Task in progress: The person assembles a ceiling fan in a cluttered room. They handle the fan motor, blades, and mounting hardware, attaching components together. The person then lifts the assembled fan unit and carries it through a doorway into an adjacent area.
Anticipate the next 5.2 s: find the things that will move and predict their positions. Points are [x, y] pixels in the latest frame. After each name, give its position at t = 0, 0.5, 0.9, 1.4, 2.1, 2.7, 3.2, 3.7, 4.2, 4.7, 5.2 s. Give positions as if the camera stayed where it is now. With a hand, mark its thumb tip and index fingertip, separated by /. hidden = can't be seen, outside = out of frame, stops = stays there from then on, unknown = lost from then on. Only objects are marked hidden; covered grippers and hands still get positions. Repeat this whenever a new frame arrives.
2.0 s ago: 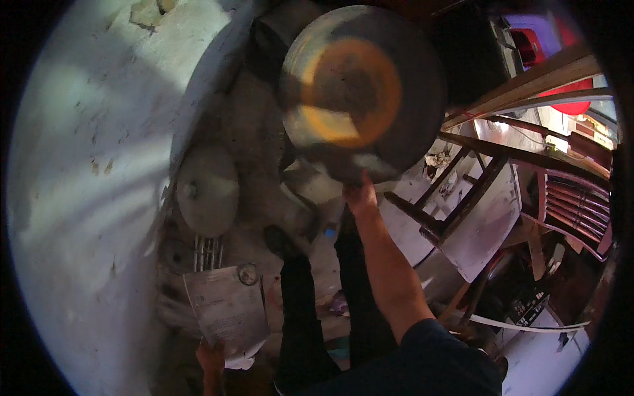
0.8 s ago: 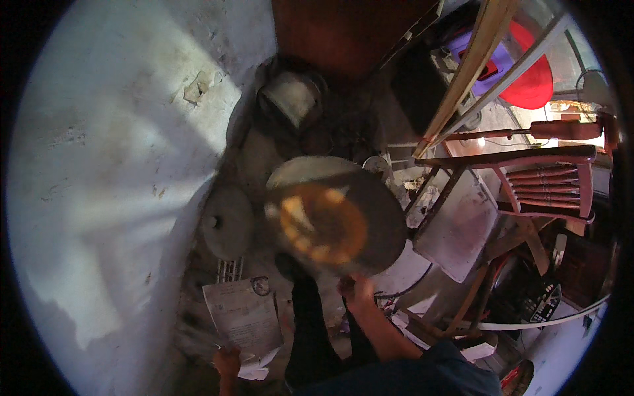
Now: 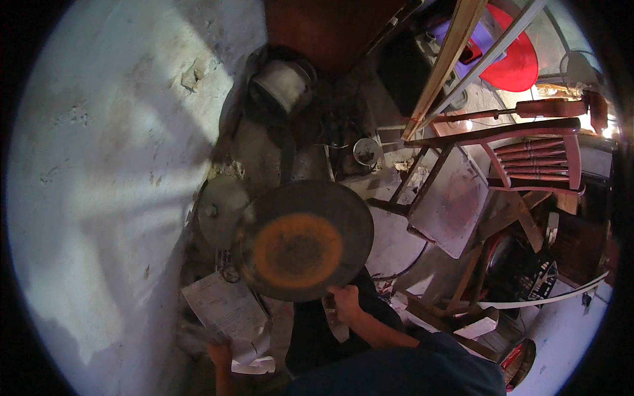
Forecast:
rusty wok: [304, 241] [325, 237] [390, 271] [419, 307] [408, 315] [400, 287] [382, 271] [384, 270] [386, 265] [380, 272] [382, 271]
flat metal panel with papers: [228, 316] [225, 308] [220, 282] [234, 269] [250, 251] [223, 259] [218, 236] [199, 243] [215, 248] stops
left hand: [229, 341]/[219, 339] [223, 333]/[213, 333] [210, 311]/[199, 305] [220, 295]/[206, 291] [231, 278]/[216, 267] [202, 281]/[190, 274] [194, 247]/[187, 240] [169, 253]/[157, 243] [181, 212]/[173, 210] [298, 157]/[296, 146] [291, 151]/[289, 149]
right hand: [330, 288]/[328, 290] [358, 293]/[357, 291] [413, 334]/[410, 331] [429, 361]/[427, 361] [404, 360]/[400, 362] [402, 321]/[399, 321] [384, 308]/[386, 308] [395, 300]/[393, 304] [399, 294]/[395, 303] [402, 306]/[403, 307] [407, 303]/[406, 309]

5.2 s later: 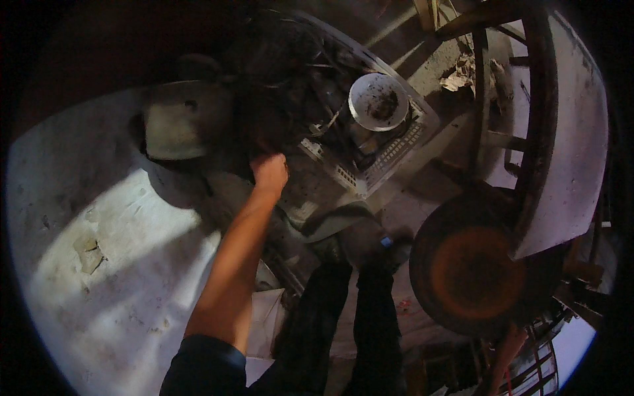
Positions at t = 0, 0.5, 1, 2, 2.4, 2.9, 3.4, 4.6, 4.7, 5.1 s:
rusty wok: [482, 266] [482, 266] [489, 273] [459, 270] [452, 266] [439, 257] [457, 265] [498, 251] stops
rusty metal disc: [266, 127] [252, 177] [348, 260] [447, 277] [436, 266] [422, 248] [443, 256] [443, 256] hidden hidden
left hand: [278, 161]/[274, 160] [248, 201]/[239, 189] [310, 303]/[310, 288] [439, 295]/[445, 278] [422, 289]/[433, 276] [407, 279]/[415, 269] [431, 224]/[431, 203] [364, 229]/[358, 212] [313, 260]/[304, 247] [303, 344]/[299, 326]
right hand: [514, 322]/[514, 322] [506, 316]/[504, 323] [492, 314]/[492, 321] [434, 322]/[437, 317] [423, 320]/[425, 316] [430, 312]/[430, 310] [435, 307]/[430, 306] [499, 275]/[506, 278] [514, 276]/[522, 271] [523, 208]/[543, 185]

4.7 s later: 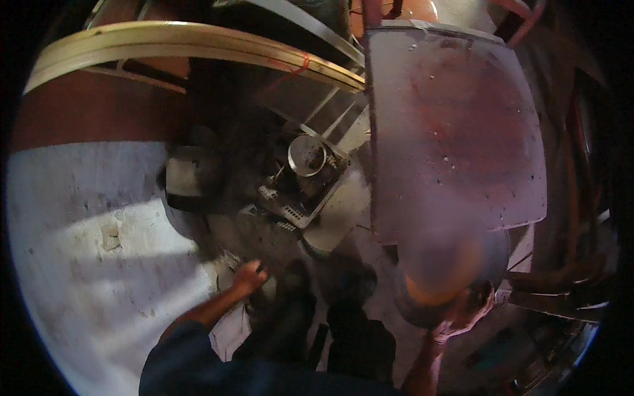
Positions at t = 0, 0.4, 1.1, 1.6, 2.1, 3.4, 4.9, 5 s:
old metal kettle: [194, 178] [194, 178] [194, 178] [194, 178] [188, 169] [189, 180] [216, 227] [216, 228]
left hand: [274, 279]/[269, 271] [267, 360]/[265, 343] [253, 338]/[247, 331] [217, 219]/[214, 215] [205, 155]/[205, 150] [206, 155]/[205, 146] [225, 212]/[204, 202] [225, 210]/[204, 201]
right hand: [467, 291]/[483, 287] [373, 195]/[381, 169] [370, 201]/[375, 182] [371, 196]/[374, 182] [372, 195]/[376, 185] [371, 195]/[372, 184] stops

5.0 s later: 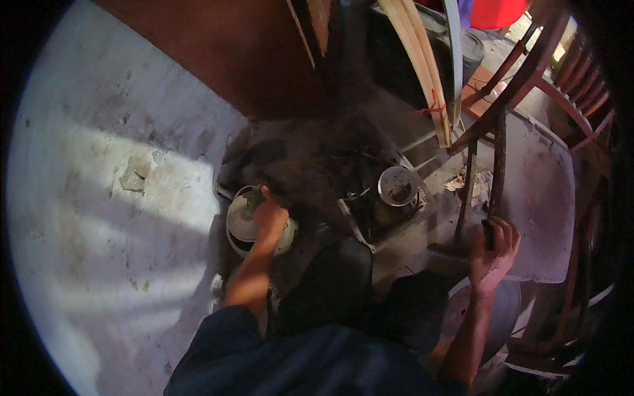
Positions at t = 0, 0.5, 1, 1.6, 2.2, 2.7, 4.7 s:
old metal kettle: [261, 221] [266, 216] [263, 179] [498, 195] [503, 316] [499, 343] [485, 338]
left hand: [283, 206]/[261, 187] [235, 203]/[211, 195] [217, 187]/[191, 146] unknown
right hand: [486, 231]/[490, 223] [484, 231]/[492, 223] [483, 232]/[491, 222] [589, 269]/[600, 251] unknown

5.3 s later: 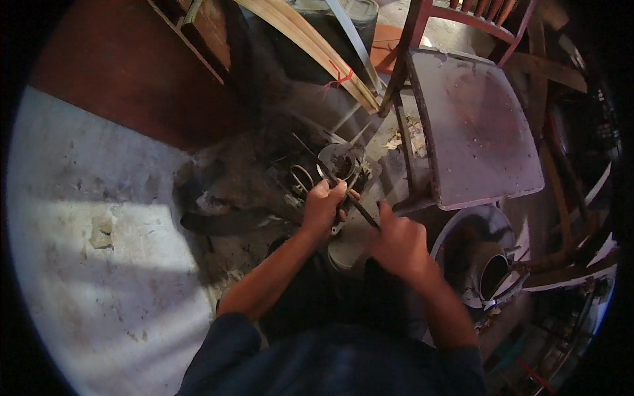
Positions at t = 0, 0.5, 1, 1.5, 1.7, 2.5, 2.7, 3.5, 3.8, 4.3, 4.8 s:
thin dark metal rod: [347, 194] [379, 195] [451, 316] [464, 314] [466, 296] [463, 277] [465, 286] [441, 258] hidden hidden hidden
bent gray wire: [312, 183] [355, 180] [418, 179] [398, 169] [389, 165] [380, 169] [379, 170] [367, 179] [344, 175] [327, 181] [329, 180]
left hand: [341, 182]/[346, 186] [346, 185]/[343, 189] [330, 167]/[326, 167] [308, 158]/[307, 160] [293, 152]/[293, 153] [285, 165]/[278, 149] [287, 150]/[285, 149] [337, 192]/[337, 185] [348, 213]/[344, 202] [320, 178]/[309, 167] [334, 215]/[326, 197]
right hand: [370, 234]/[382, 217] [431, 261]/[438, 264] [463, 359]/[468, 355] [452, 353]/[453, 351] [451, 338]/[452, 339] [437, 342]/[438, 343] [434, 348]/[432, 351] [451, 265]/[455, 268] [444, 264]/[449, 268] [489, 227]/[502, 218] [440, 170]/[456, 156]

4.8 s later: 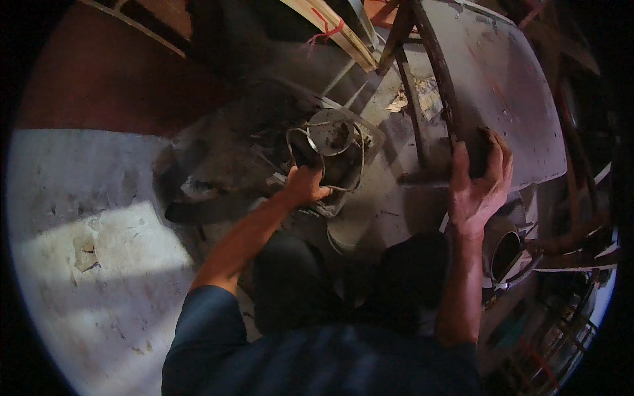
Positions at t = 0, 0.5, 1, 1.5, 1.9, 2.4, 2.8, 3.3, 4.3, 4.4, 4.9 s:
bent gray wire: [323, 158] [258, 112] [316, 89] stops
dirty white bowl: [330, 132] [330, 132] [329, 132] [301, 135] [304, 100] [524, 82] [528, 85] stops
dusty tool with black cord: hidden hidden hidden [353, 158] [353, 158] [353, 158] [353, 158] [337, 155] [105, 172] [71, 187] [162, 332]
left hand: [333, 191]/[321, 170] [231, 136]/[229, 141] [312, 128]/[302, 119] [278, 141]/[281, 135] [269, 107]/[272, 100] [492, 48]/[486, 60] [440, 49]/[434, 54] [344, 167]/[343, 144] [93, 264]/[111, 158] [76, 304]/[72, 191] [180, 365]/[216, 279]
right hand: [466, 149]/[487, 133] [464, 149]/[482, 130] [463, 152]/[480, 133] [460, 154]/[479, 132] [459, 153]/[478, 132] [457, 153]/[477, 132] [457, 153]/[478, 133] [457, 153]/[478, 132] [453, 156]/[478, 132] [435, 162]/[461, 133] [288, 171]/[308, 130]

